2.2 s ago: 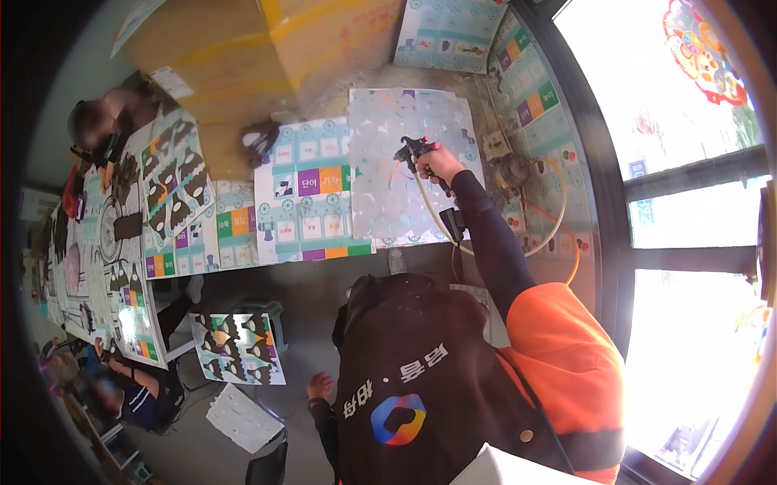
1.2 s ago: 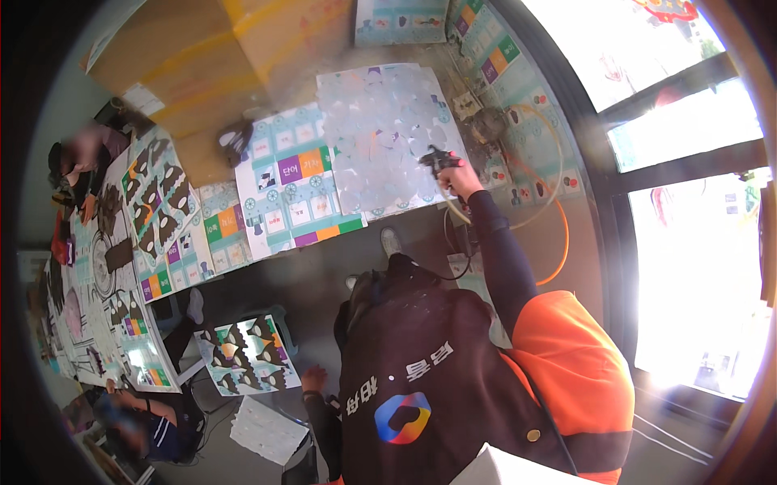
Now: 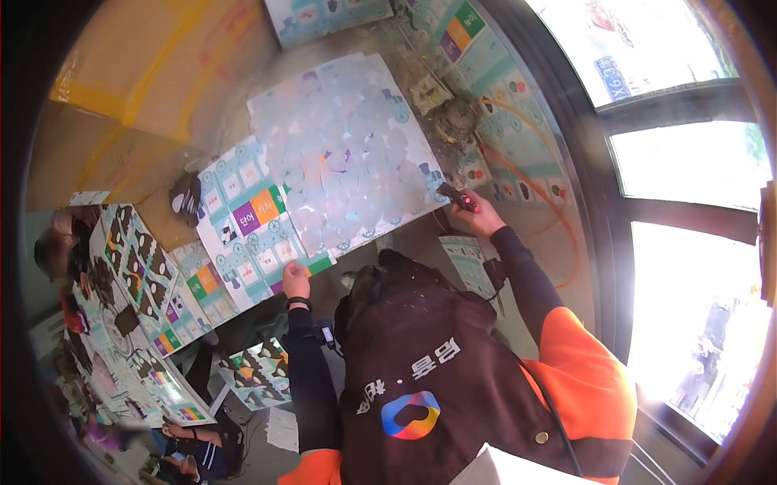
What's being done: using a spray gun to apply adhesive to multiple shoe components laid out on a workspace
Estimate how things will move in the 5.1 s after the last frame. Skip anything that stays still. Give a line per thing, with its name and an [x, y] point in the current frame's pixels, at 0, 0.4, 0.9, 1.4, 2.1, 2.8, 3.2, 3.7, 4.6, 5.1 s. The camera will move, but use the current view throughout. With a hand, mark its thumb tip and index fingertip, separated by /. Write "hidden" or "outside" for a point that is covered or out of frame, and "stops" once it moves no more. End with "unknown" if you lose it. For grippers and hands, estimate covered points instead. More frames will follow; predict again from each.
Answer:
black spray gun with red knob: [455, 195] [436, 169] [399, 75] [470, 174] stops
sheet covered with white shoe pieces: [340, 158] [337, 153] [342, 150] [351, 149] [341, 153] [346, 148] [348, 120] hidden hidden hidden
left hand: [300, 267]/[293, 263] [303, 261]/[299, 258] [303, 258]/[305, 255] [305, 266]/[304, 252] [301, 264]/[301, 252] [314, 261]/[306, 244] [281, 336]/[271, 309] [265, 371]/[254, 357] [232, 354]/[227, 348] [197, 329]/[194, 320]
right hand: [459, 210]/[458, 197] [445, 185]/[442, 179] [400, 96]/[402, 89] [463, 197]/[466, 180] [428, 206]/[423, 202] [455, 199]/[453, 184] [534, 244]/[534, 216] unknown

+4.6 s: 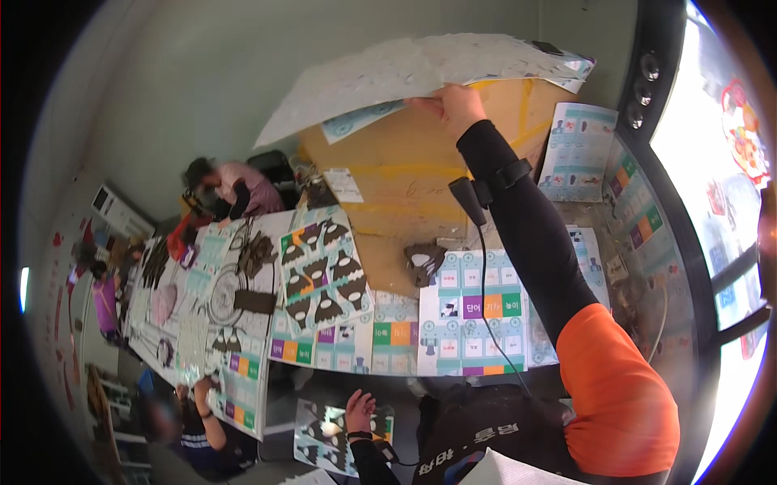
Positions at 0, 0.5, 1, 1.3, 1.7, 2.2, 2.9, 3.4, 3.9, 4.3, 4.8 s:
black spray gun with red knob: [633, 329] [633, 329] [633, 329] [633, 329] [633, 329] [633, 329] [633, 329] [633, 329] [632, 330] [636, 326] [612, 329]
sheet covered with white shoe pieces: [358, 85] [352, 87] [404, 95] hidden hidden hidden hidden hidden hidden hidden hidden
printed sheet with nine brown shoe pieces: [323, 269] [323, 269] [323, 269] [323, 269] [328, 268] [325, 264] [462, 331] [546, 308] [537, 295] [553, 295] [549, 292]
left hand: [364, 398]/[359, 391] [342, 358]/[342, 349] [323, 348]/[323, 343] [306, 347]/[300, 346] [309, 340]/[301, 341] [300, 333]/[300, 330] [421, 433]/[418, 428] [485, 383]/[481, 374] [479, 363]/[474, 355] [523, 360]/[527, 346] [554, 350]/[566, 335]
right hand: [435, 88]/[426, 87] [432, 84]/[425, 89] [470, 138]/[470, 129] [394, 302]/[396, 302] [394, 306]/[400, 302] [386, 306]/[388, 298] [530, 368]/[525, 360] [589, 369]/[588, 359] [613, 350]/[622, 337] [620, 349]/[627, 337] [599, 355]/[595, 352]

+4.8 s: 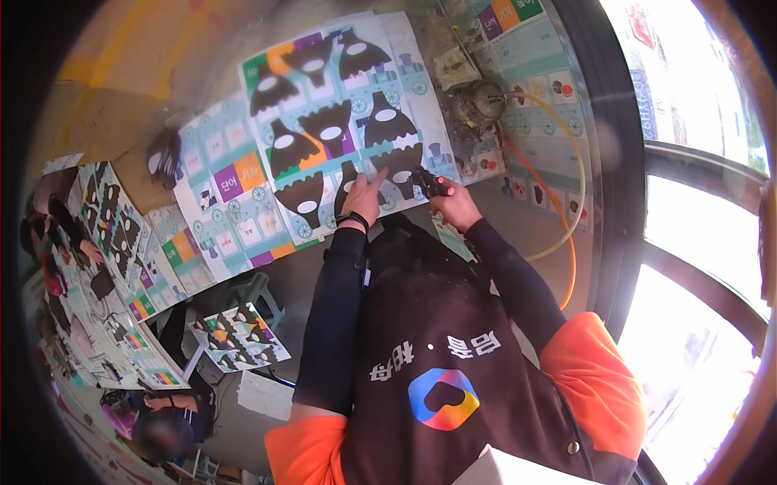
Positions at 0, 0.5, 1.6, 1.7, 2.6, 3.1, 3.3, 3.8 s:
black spray gun with red knob: [429, 183] [432, 190] [427, 192] [428, 187] [416, 199] [362, 190] [355, 202] [360, 190]
left hand: [372, 194]/[385, 170] [370, 197]/[385, 171] [369, 199]/[385, 170] [368, 200]/[385, 170] [341, 196]/[342, 178] [345, 209]/[345, 171] stops
right hand: [435, 202]/[431, 195] [437, 205]/[435, 199] [436, 207]/[433, 200] [435, 202]/[434, 195] [426, 217]/[417, 209] [380, 201]/[381, 193] [378, 214]/[378, 208] [378, 202]/[379, 194]

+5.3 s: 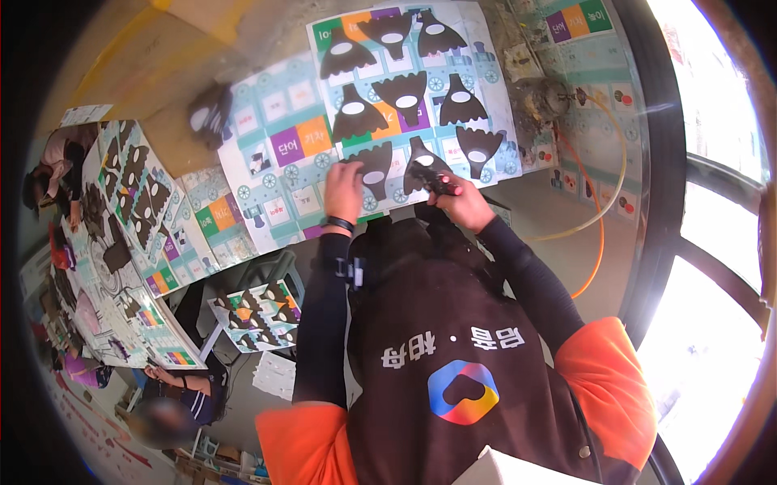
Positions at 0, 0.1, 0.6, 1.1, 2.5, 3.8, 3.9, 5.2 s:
black spray gun with red knob: [432, 179] [410, 187] [399, 189] [405, 187] [406, 189] [489, 106] stops
left hand: [364, 176]/[365, 163] [348, 179]/[351, 164] [350, 177]/[356, 163] [348, 177]/[356, 163] [350, 177]/[358, 163] [434, 119]/[426, 101] [435, 118]/[426, 100] [419, 105]/[413, 97]
right hand: [436, 200]/[434, 188] [420, 204]/[419, 192] [406, 201]/[404, 194] [413, 196]/[411, 190] [415, 203]/[413, 196] [492, 124]/[489, 119] stops

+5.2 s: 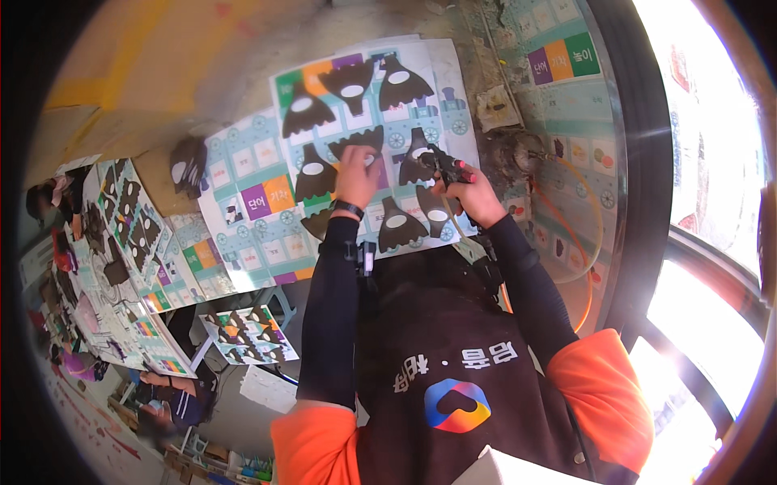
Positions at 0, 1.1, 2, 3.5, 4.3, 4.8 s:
black spray gun with red knob: [446, 166] [395, 167] [392, 173] [386, 187] [335, 178] [337, 173]
left hand: [379, 162]/[372, 154] [334, 167]/[341, 149] [332, 169]/[334, 154] [323, 247]/[317, 235] [321, 196]/[308, 188] [321, 199]/[310, 190]
right hand: [448, 190]/[442, 181] [397, 178]/[400, 174] [395, 189]/[394, 183] [391, 207]/[385, 196] [336, 190]/[342, 181] [339, 188]/[344, 181]

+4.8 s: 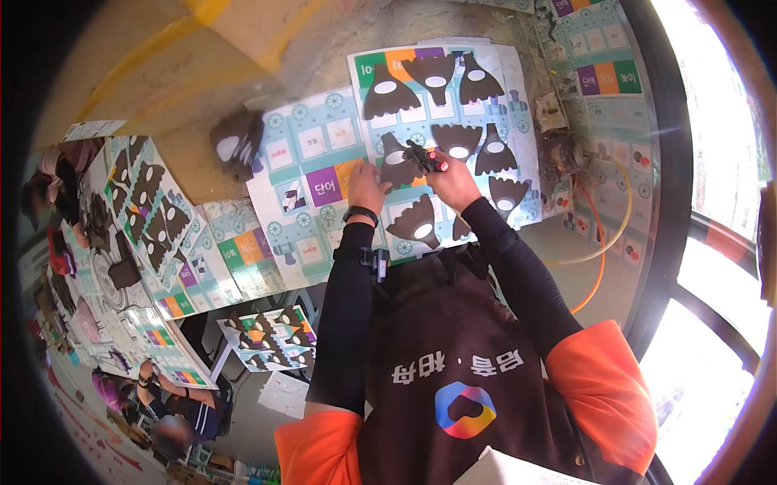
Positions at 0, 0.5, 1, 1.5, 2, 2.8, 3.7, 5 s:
black spray gun with red knob: [422, 158] [431, 160] [435, 158] [453, 133] [408, 77] [412, 81] [418, 82] [474, 89]
left hand: [387, 186]/[377, 175] [388, 182]/[377, 173] [386, 185]/[376, 174] [363, 136]/[355, 130] [374, 120]/[366, 110] [375, 119]/[366, 109] [370, 118]/[364, 108] [416, 121]/[420, 96]
right hand: [427, 172]/[428, 166] [435, 172]/[434, 167] [440, 172]/[436, 162] [450, 157]/[445, 149] [415, 94]/[415, 101] [417, 100]/[419, 110] [427, 97]/[428, 102] [483, 106]/[484, 114]

